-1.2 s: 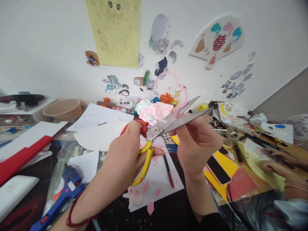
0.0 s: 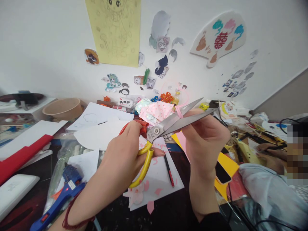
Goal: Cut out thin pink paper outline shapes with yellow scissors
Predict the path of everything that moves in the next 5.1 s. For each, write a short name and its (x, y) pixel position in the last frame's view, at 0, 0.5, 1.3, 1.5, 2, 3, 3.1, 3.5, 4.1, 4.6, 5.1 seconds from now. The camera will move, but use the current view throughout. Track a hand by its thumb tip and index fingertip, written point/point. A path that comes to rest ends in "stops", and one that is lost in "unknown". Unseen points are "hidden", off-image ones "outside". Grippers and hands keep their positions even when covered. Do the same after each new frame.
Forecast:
large scissors with yellow and red handles: (156, 132) (157, 131) (163, 137) (168, 144) (172, 151) (170, 149) (168, 147) (167, 146) (170, 151) (175, 165) (170, 153)
thin pink paper outline: (176, 95) (183, 92) (183, 118) (179, 129) (187, 137) (185, 134) (186, 131) (185, 130) (181, 141) (175, 154) (185, 134)
left hand: (152, 145)/(140, 139) (155, 143)/(143, 138) (159, 145)/(148, 140) (163, 152)/(154, 146) (167, 159)/(161, 152) (162, 157)/(157, 150) (161, 155)/(156, 148) (162, 154)/(153, 148) (163, 157)/(156, 153) (170, 178)/(157, 163) (163, 166)/(154, 151)
right hand: (177, 121)/(181, 121) (180, 121)/(185, 118) (233, 100)/(199, 100) (202, 108)/(179, 128) (188, 132)/(187, 136) (185, 130)/(185, 132) (187, 125)/(188, 128) (194, 119)/(190, 130) (190, 120)/(183, 133) (180, 157)/(180, 158) (187, 138)/(188, 142)

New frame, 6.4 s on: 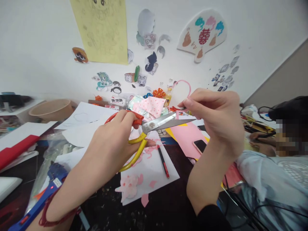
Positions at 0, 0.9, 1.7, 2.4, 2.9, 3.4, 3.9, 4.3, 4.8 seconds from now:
large scissors with yellow and red handles: (151, 126) (149, 121) (146, 118) (104, 98) (100, 79) (109, 84) (112, 87) (116, 90) (116, 91)
thin pink paper outline: (181, 94) (180, 85) (182, 82) (181, 91) (139, 94) (143, 86) (138, 86) (144, 89) (146, 86)
left hand: (143, 139)/(133, 129) (148, 131)/(132, 123) (140, 130)/(129, 120) (116, 110)/(103, 113) (116, 96)/(108, 102) (125, 101)/(113, 103) (123, 102)/(112, 105) (126, 105)/(115, 107) (126, 106)/(114, 107)
right hand: (183, 101)/(184, 106) (183, 99)/(184, 101) (181, 98)/(183, 99) (188, 81)/(184, 87) (143, 90)/(143, 94) (144, 92)/(143, 96) (141, 92)/(140, 95) (136, 102)/(133, 100) (133, 104)/(134, 102)

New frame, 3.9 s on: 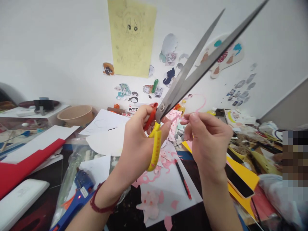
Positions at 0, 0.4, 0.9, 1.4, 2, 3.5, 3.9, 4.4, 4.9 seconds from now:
large scissors with yellow and red handles: (163, 107) (167, 109) (169, 111) (186, 122) (189, 127) (179, 119) (192, 129) (184, 126) (170, 113)
thin pink paper outline: (190, 108) (196, 112) (200, 109) (247, 100) (267, 97) (271, 99) (303, 134) (238, 115) (186, 119)
left hand: (171, 120)/(161, 123) (175, 124)/(166, 126) (175, 125)/(166, 126) (191, 137)/(175, 121) (197, 140)/(174, 128) (190, 134)/(169, 122) (196, 144)/(176, 129) (186, 138)/(169, 128) (175, 124)/(159, 117)
right hand: (191, 113)/(189, 116) (182, 121)/(182, 120) (179, 123)/(180, 121) (210, 114)/(213, 117) (225, 118)/(230, 119) (231, 116)/(230, 118) (237, 118)/(245, 118) (230, 110)/(228, 116) (185, 126)/(188, 128)

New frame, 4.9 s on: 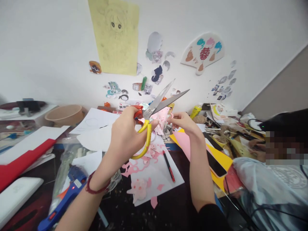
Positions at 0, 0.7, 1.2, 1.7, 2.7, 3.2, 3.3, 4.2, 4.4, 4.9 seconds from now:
large scissors with yellow and red handles: (149, 111) (142, 136) (144, 120) (140, 121) (151, 122) stops
thin pink paper outline: (168, 116) (166, 112) (170, 99) (171, 104) (185, 97) stops
left hand: (153, 120)/(141, 115) (145, 146)/(134, 141) (147, 125)/(136, 122) (146, 126)/(139, 132) (154, 132)/(144, 126) (155, 131)/(146, 125) (155, 131)/(146, 125) stops
right hand: (167, 122)/(170, 123) (160, 116)/(162, 119) (161, 108)/(164, 107) (165, 105)/(167, 109) (169, 113)/(171, 111) (168, 114)/(170, 111) (168, 114)/(169, 112) (168, 111)/(169, 111) (168, 111)/(170, 112) (169, 109)/(170, 110)

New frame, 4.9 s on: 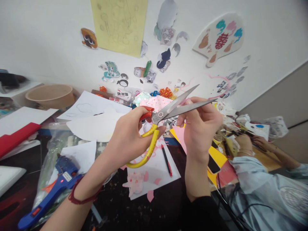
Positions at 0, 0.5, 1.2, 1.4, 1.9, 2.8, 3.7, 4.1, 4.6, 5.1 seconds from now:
large scissors with yellow and red handles: (160, 115) (137, 98) (138, 100) (139, 101) (139, 101) (139, 101) (134, 94) (157, 117) stops
thin pink paper outline: (209, 89) (171, 99) (161, 113) (162, 115) (162, 115) (164, 116) (177, 111) (210, 107) (206, 109) (201, 110)
left hand: (164, 128)/(152, 122) (156, 116)/(144, 114) (155, 115)/(140, 117) (156, 116)/(140, 117) (156, 116)/(141, 116) (157, 118)/(141, 118) (145, 115)/(132, 114) (158, 126)/(143, 122) (160, 125)/(145, 120) (160, 127)/(146, 120)
right hand: (186, 102)/(187, 104) (161, 110)/(161, 114) (153, 116)/(154, 116) (154, 116)/(155, 118) (153, 117)/(155, 118) (155, 119)/(155, 118) (165, 113)/(167, 113) (190, 106)/(191, 107) (186, 108)/(188, 106) (185, 110)/(186, 109)

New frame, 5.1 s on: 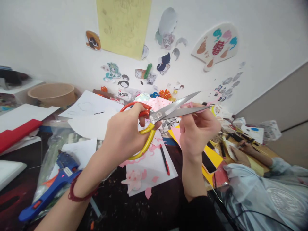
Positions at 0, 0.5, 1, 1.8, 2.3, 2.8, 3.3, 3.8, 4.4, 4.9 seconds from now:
large scissors with yellow and red handles: (158, 116) (158, 115) (159, 115) (161, 116) (162, 116) (163, 116) (161, 116) (153, 108) (147, 101) (150, 105)
thin pink paper outline: (196, 108) (194, 108) (194, 109) (196, 109) (198, 110) (198, 109) (196, 112) (191, 107) (162, 119) (161, 119)
left hand: (160, 124)/(146, 117) (161, 125)/(148, 119) (162, 124)/(150, 118) (162, 124)/(148, 125) (162, 125)/(146, 127) (163, 125)/(145, 129) (160, 125)/(142, 130) (155, 116)/(140, 125) (160, 119)/(145, 117) (161, 123)/(148, 120)
right hand: (182, 109)/(184, 108) (179, 109)/(181, 118) (179, 109)/(182, 118) (180, 108)/(183, 117) (182, 108)/(183, 117) (182, 107)/(183, 116) (181, 108)/(181, 114) (178, 107)/(179, 109) (155, 128)/(157, 129) (154, 128)/(158, 131)

